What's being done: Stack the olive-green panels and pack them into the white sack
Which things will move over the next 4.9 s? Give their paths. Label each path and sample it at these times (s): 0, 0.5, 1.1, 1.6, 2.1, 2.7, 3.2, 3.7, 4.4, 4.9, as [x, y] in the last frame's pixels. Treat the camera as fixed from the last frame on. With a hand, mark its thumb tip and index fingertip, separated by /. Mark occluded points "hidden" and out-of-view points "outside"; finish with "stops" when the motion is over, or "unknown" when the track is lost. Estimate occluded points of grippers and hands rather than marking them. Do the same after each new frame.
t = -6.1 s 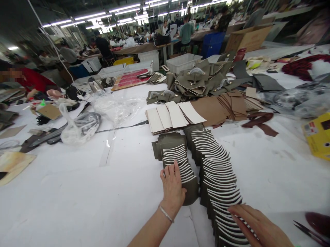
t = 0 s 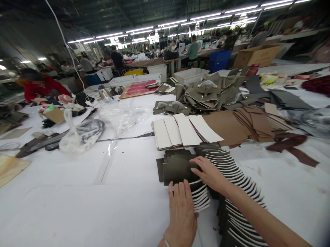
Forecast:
left hand: [196, 212]/[187, 181] [195, 210]/[188, 183] [195, 205]/[187, 179] [197, 210]/[187, 175] [197, 209]/[187, 176] [199, 214]/[189, 180] [197, 214]/[188, 181] [198, 214]/[185, 176] [190, 191]/[187, 181] [190, 190]/[184, 176]
right hand: [194, 169]/[190, 164] [185, 168]/[185, 161] [189, 172]/[190, 173] [186, 164]/[183, 157] [185, 167]/[185, 167] [185, 159]/[184, 154] [184, 165]/[182, 153] [183, 168]/[185, 169] [177, 164]/[173, 154] [181, 166]/[180, 163]

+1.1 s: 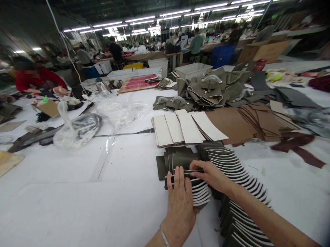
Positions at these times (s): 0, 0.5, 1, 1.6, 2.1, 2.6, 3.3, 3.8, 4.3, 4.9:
stack of olive-green panels: [194, 191] [194, 192] [194, 191] [196, 193] [195, 194] [195, 195] [192, 193] [192, 194] [193, 192] [186, 190]
left hand: [197, 207]/[189, 180] [199, 212]/[189, 175] [199, 210]/[190, 176] [201, 216]/[191, 181] [199, 216]/[190, 182] [200, 216]/[187, 175] [192, 192]/[189, 181] [192, 191]/[186, 176] [195, 196]/[186, 179] [187, 188]/[186, 181]
right hand: [191, 172]/[192, 173] [188, 163]/[185, 156] [188, 166]/[187, 167] [187, 158]/[185, 152] [186, 164]/[183, 151] [186, 168]/[187, 169] [178, 163]/[174, 151] [182, 165]/[182, 162] [181, 162]/[182, 162] [181, 155]/[167, 156]

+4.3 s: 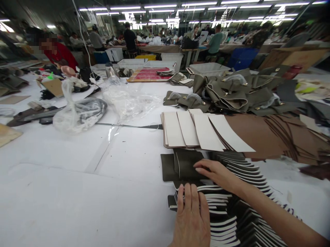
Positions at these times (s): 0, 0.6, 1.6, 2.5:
stack of olive-green panels: [209, 213] [203, 210] stops
left hand: [211, 218]/[202, 194] [205, 209]/[202, 196] [205, 212]/[203, 201] [206, 215]/[203, 205]
right hand: [195, 170]/[195, 170] [194, 161]/[177, 159] [197, 165]/[194, 170] [186, 164]/[184, 167]

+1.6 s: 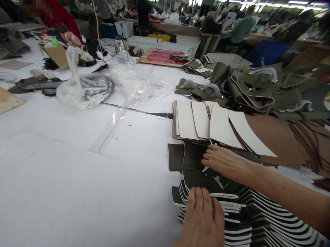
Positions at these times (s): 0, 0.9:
right hand: [209, 161]/[205, 165] [196, 158]/[192, 160]

